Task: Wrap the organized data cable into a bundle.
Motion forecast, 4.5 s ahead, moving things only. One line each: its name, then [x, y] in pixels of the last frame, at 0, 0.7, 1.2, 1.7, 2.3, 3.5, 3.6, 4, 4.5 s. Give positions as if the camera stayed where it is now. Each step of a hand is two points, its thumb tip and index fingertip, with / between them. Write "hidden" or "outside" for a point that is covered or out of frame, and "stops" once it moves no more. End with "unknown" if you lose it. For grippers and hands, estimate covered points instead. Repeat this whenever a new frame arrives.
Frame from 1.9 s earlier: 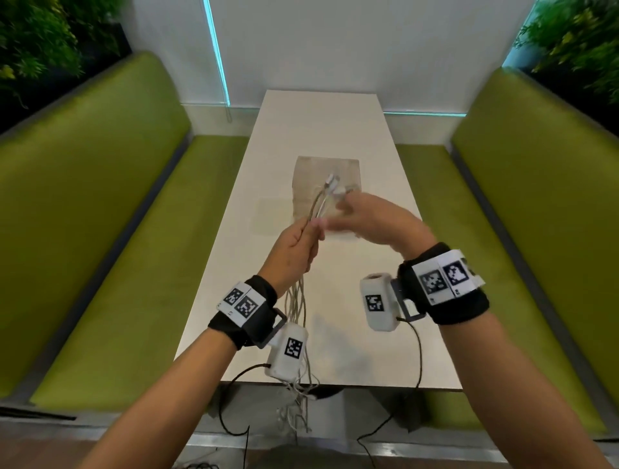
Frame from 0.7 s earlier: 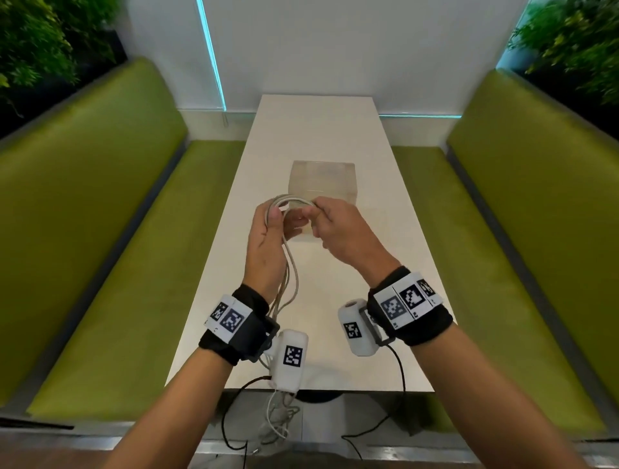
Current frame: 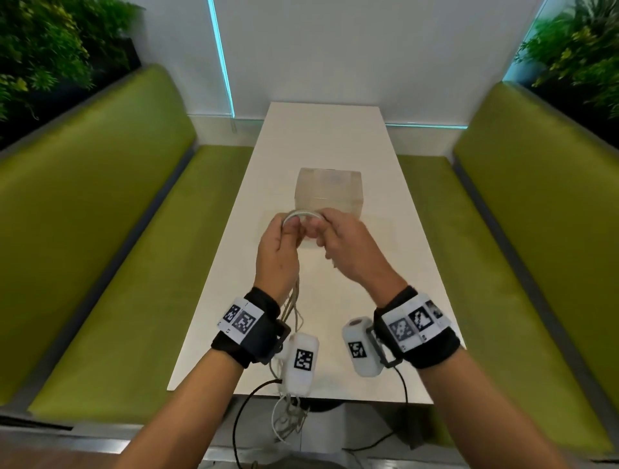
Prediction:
white data cable bundle: [299, 218] [302, 268] [302, 271] [339, 224] [329, 244] [326, 299] [324, 299] [325, 295] [325, 248]
left hand: [292, 216]/[309, 223] [302, 214]/[304, 240] [308, 216]/[308, 240] [327, 270]/[328, 292] [309, 274]/[304, 304] [339, 302]/[323, 325] [336, 302]/[327, 324] [336, 297]/[322, 319] [313, 272]/[327, 294]
right hand: [312, 215]/[306, 225] [291, 271]/[288, 279] [296, 268]/[300, 292] [333, 211]/[327, 225] [326, 245]/[325, 257] [331, 316]/[330, 319] [329, 310]/[331, 319] [329, 305]/[327, 317] [335, 254]/[343, 258]

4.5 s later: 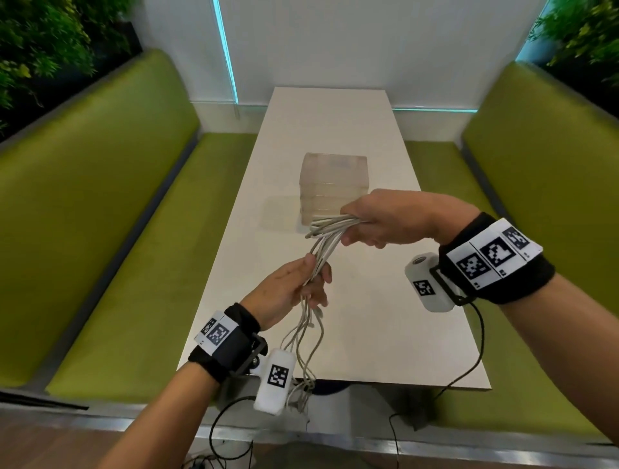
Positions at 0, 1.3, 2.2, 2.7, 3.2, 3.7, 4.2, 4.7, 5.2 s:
white data cable bundle: [331, 230] [299, 260] [299, 269] [326, 232] [325, 236] [328, 247] [322, 305] [325, 311] [324, 293]
left hand: [318, 254]/[332, 277] [266, 224]/[291, 238] [300, 233]/[301, 244] [327, 289]/[331, 292] [325, 282]/[318, 309] [308, 284]/[313, 308] [280, 249]/[334, 318] [339, 333]/[326, 339] [319, 283]/[333, 316]
right hand: [340, 237]/[349, 240] [289, 282]/[303, 279] [286, 281]/[298, 299] [311, 238]/[313, 252] [312, 251]/[322, 257] [325, 265]/[334, 268] [338, 300]/[338, 300] [336, 334]/[336, 333] [335, 305]/[337, 309]

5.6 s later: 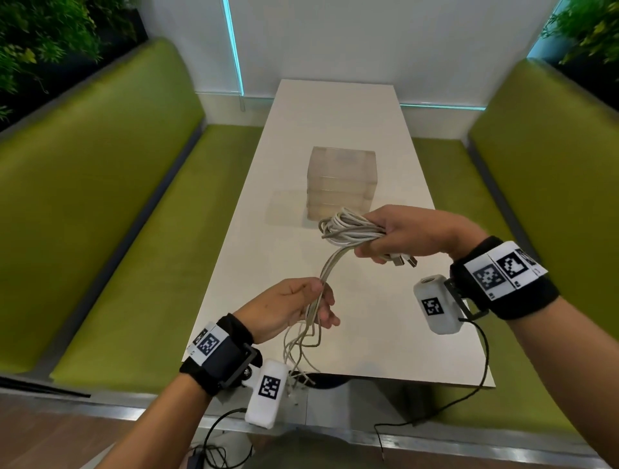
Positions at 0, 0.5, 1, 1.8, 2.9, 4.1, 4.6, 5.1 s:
white data cable bundle: [350, 230] [311, 252] [311, 254] [308, 267] [334, 244] [327, 297] [344, 234] [311, 236]
left hand: [319, 279]/[331, 301] [287, 235]/[305, 231] [320, 242]/[306, 237] [319, 244]/[309, 242] [313, 267]/[310, 289] [342, 310]/[335, 324] [316, 271]/[320, 294] [281, 235]/[301, 235]
right hand: [356, 249]/[369, 252] [300, 274]/[307, 261] [308, 282]/[309, 278] [293, 283]/[304, 300] [333, 278]/[341, 267] [331, 322]/[334, 319] [347, 255]/[353, 252] [291, 262]/[299, 252]

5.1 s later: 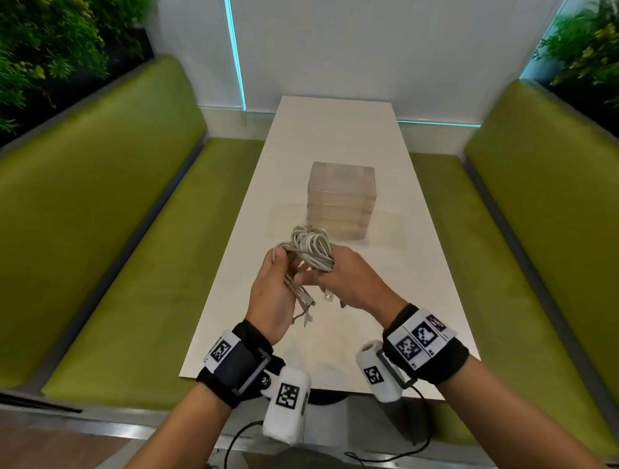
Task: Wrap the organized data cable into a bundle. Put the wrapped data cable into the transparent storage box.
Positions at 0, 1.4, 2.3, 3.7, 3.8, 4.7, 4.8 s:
white data cable bundle: [311, 251] [339, 246] [329, 274] [272, 252] [268, 247] [262, 280] [268, 283]
transparent storage box with drawers: [341, 199] [341, 199] [341, 199] [341, 199] [339, 192] [317, 258] [316, 264]
left hand: [282, 250]/[302, 250] [333, 306]/[331, 296] [321, 293]/[298, 264] [287, 244]/[278, 239] [282, 239]/[274, 234] [282, 264]/[274, 266] [289, 266]/[278, 266]
right hand: [292, 277]/[300, 266] [317, 260]/[320, 271] [323, 305]/[326, 297] [309, 210]/[316, 195] [313, 204]/[317, 182] [350, 280]/[343, 275] [349, 286]/[342, 280]

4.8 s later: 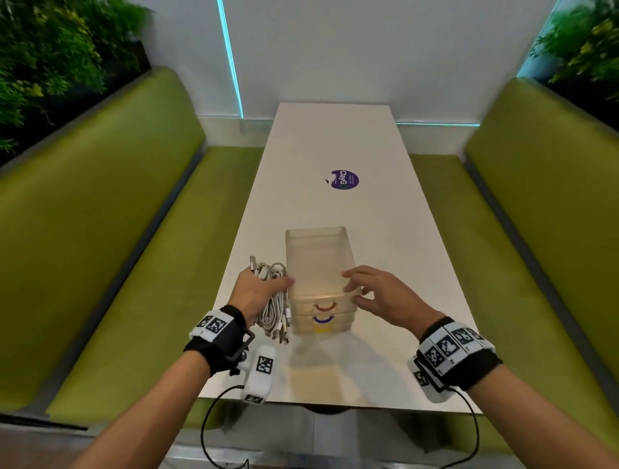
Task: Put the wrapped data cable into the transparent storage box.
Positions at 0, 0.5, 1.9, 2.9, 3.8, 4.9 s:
white data cable bundle: [272, 298] [274, 294] [289, 303] [314, 345] [316, 347] [315, 341]
left hand: [293, 280]/[282, 280] [298, 285]/[285, 276] [311, 299]/[301, 295] [316, 307]/[321, 273] [318, 305]/[321, 274] [318, 301]/[321, 271]
right hand: [355, 298]/[347, 292] [328, 359]/[320, 334] [278, 342]/[283, 298] [339, 357]/[334, 343] [308, 407]/[321, 356] [298, 361]/[303, 340]

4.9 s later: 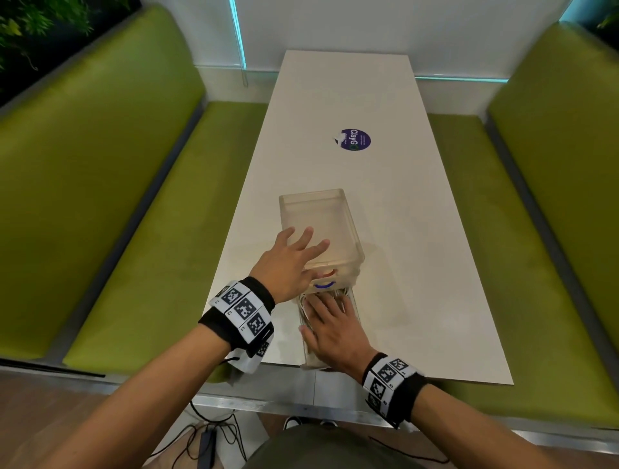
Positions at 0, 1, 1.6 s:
right hand: [302, 326]/[308, 306] [307, 366]/[315, 316] [330, 324]/[325, 311]

